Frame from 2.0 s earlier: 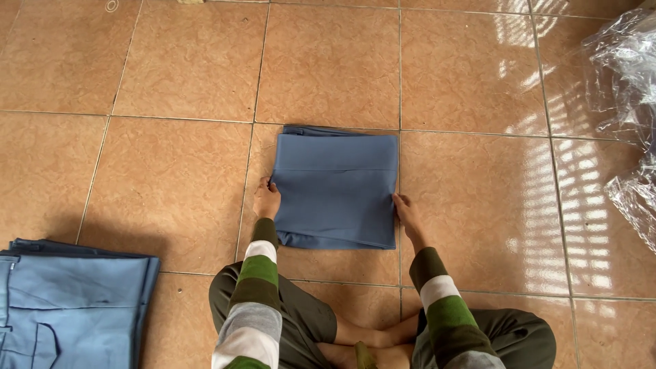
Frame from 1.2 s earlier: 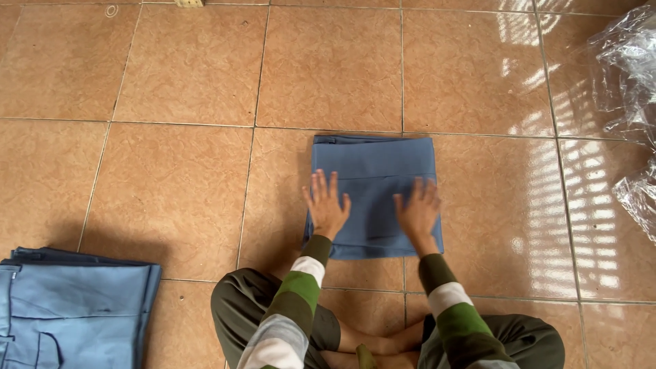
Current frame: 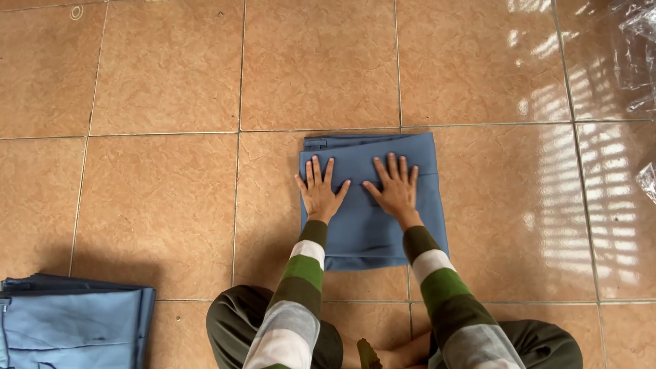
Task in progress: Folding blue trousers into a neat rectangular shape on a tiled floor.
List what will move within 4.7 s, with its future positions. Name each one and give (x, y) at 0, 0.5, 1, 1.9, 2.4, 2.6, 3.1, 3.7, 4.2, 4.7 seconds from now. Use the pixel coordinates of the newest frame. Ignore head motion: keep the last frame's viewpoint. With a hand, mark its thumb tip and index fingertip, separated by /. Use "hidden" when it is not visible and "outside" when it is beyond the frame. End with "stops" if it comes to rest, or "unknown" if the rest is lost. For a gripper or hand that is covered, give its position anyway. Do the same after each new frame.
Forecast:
folded blue trousers: (372, 201) (372, 201) (372, 201) (372, 201) (372, 201) (372, 201) (372, 195) (334, 221) (370, 198) (379, 200)
left hand: (349, 182)/(330, 159) (316, 170)/(289, 151) (347, 169)/(322, 138) (346, 218)/(324, 193) (363, 236)/(342, 207) (360, 241)/(344, 211) (325, 240)/(325, 225) (292, 131)/(292, 111) (411, 165)/(409, 126) (352, 215)/(345, 191)
right hand: (364, 183)/(375, 159) (411, 158)/(435, 146) (388, 150)/(398, 128) (396, 213)/(412, 189) (367, 241)/(375, 213) (369, 254)/(376, 219) (423, 239)/(414, 226) (398, 232)/(389, 230) (420, 236)/(423, 232) (347, 222)/(351, 199)

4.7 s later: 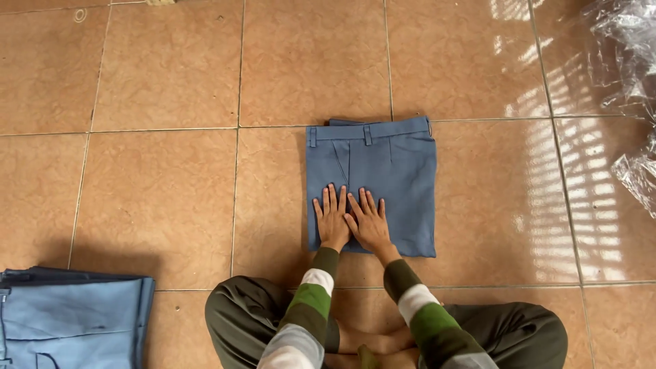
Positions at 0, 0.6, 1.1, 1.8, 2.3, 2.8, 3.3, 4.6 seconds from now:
folded blue trousers: (371, 189) (371, 189) (371, 189) (371, 189) (371, 189) (374, 186) (380, 199) (351, 185)
left hand: (351, 210)/(344, 186) (320, 190)/(297, 176) (353, 193)/(337, 170) (354, 161)/(344, 139) (341, 166)/(327, 143) (321, 194)/(299, 185) (350, 196)/(332, 194) (309, 175)/(302, 181)
right hand: (346, 215)/(350, 194) (413, 199)/(431, 181) (377, 195)/(384, 169) (359, 166)/(361, 144) (399, 154)/(415, 131) (418, 186)/(442, 181) (413, 189)/(427, 198) (401, 162)/(416, 156)

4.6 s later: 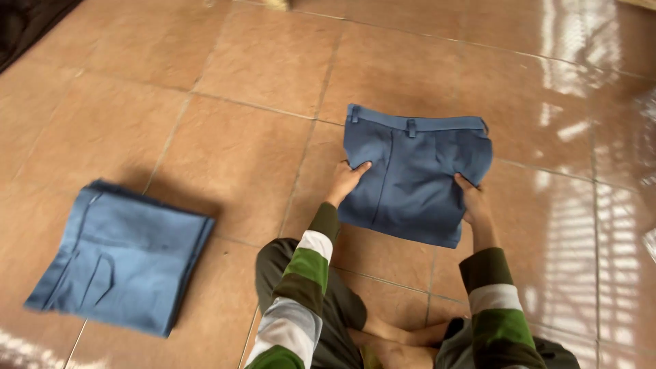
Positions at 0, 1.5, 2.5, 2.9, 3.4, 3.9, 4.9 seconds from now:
folded blue trousers: (412, 176) (124, 257) (85, 269) stops
left hand: (371, 164)/(359, 170) (143, 279)/(137, 299) (177, 261)/(141, 271) (173, 274)/(138, 282) (173, 267)/(138, 272) (167, 274)/(132, 280) (166, 274)/(130, 279)
right hand: (453, 173)/(465, 174) (184, 216)/(198, 195) (214, 220)/(207, 199) (160, 242)/(142, 219) (157, 239)/(141, 219) (167, 196)/(166, 168) (167, 192)/(166, 169)

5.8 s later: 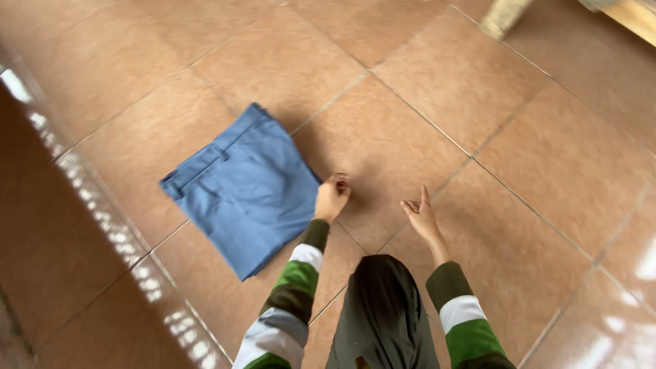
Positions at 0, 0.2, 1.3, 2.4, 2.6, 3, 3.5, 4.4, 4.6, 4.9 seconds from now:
long blue trousers: hidden hidden outside outside outside outside outside (604, 331) (613, 313) (623, 317)
left hand: (345, 188)/(346, 179) (384, 191)/(376, 168) (503, 311)/(516, 281) outside outside outside outside (532, 238)/(507, 219) (570, 280)/(557, 240) (598, 270)/(600, 263)
right hand: (401, 205)/(425, 188) (420, 215)/(445, 207) (541, 358)/outside outside outside outside outside (653, 337)/(620, 324) outside/(649, 301) outside

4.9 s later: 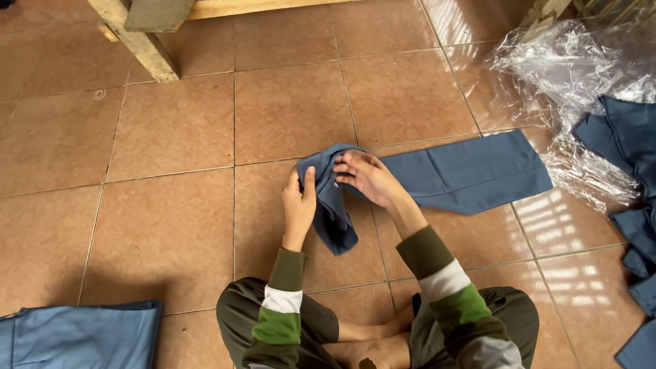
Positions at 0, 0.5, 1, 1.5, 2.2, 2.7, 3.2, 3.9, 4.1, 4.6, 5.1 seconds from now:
long blue trousers: (354, 179) (362, 186) (366, 187) (371, 184) (361, 165) (344, 171) (357, 177) (361, 184) (357, 181) (352, 170) (319, 193)
left hand: (310, 173)/(311, 167) (312, 166)/(314, 163) (302, 153)/(298, 150) (348, 170)/(357, 147) (321, 138)/(315, 120) (257, 139)/(267, 123) (173, 148)/(140, 135) (207, 146)/(198, 142) (255, 172)/(226, 170) (304, 208)/(278, 196) (258, 225)/(242, 211)
right hand: (346, 155)/(345, 158) (358, 221)/(351, 221) (382, 221)/(379, 221) (369, 174)/(373, 164) (375, 178)/(384, 160) (400, 199)/(402, 187) (484, 160)/(486, 153) (436, 144)/(438, 137) (395, 173)/(405, 151) (394, 225)/(431, 207) (449, 232)/(477, 227)

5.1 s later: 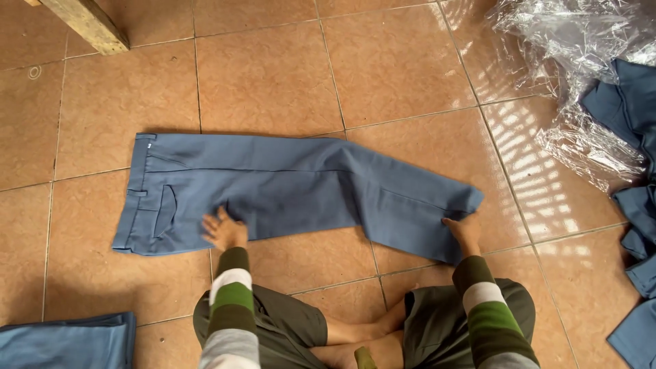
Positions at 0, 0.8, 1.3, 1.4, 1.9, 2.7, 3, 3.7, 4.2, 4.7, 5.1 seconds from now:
long blue trousers: (302, 184) (276, 194) (270, 203) (270, 207) (268, 207) (296, 196) (318, 183) (291, 209) (294, 200) (291, 194) (291, 194)
left hand: (238, 222)/(219, 208) (338, 179)/(340, 175) (336, 197)/(317, 181) (324, 193)/(314, 182) (349, 195)/(354, 182) (314, 207)/(295, 198) (313, 221)/(288, 204) (287, 197)/(269, 191) (307, 177)/(270, 162) (328, 183)/(308, 164) (273, 187)/(247, 176)
right hand: (443, 219)/(472, 212) (363, 209)/(359, 192) (387, 191)/(384, 186) (401, 178)/(398, 175) (352, 202)/(348, 175) (452, 154)/(436, 142) (506, 148)/(510, 141) (430, 161)/(442, 146) (385, 188)/(392, 171) (370, 173)/(374, 153) (444, 167)/(463, 153)

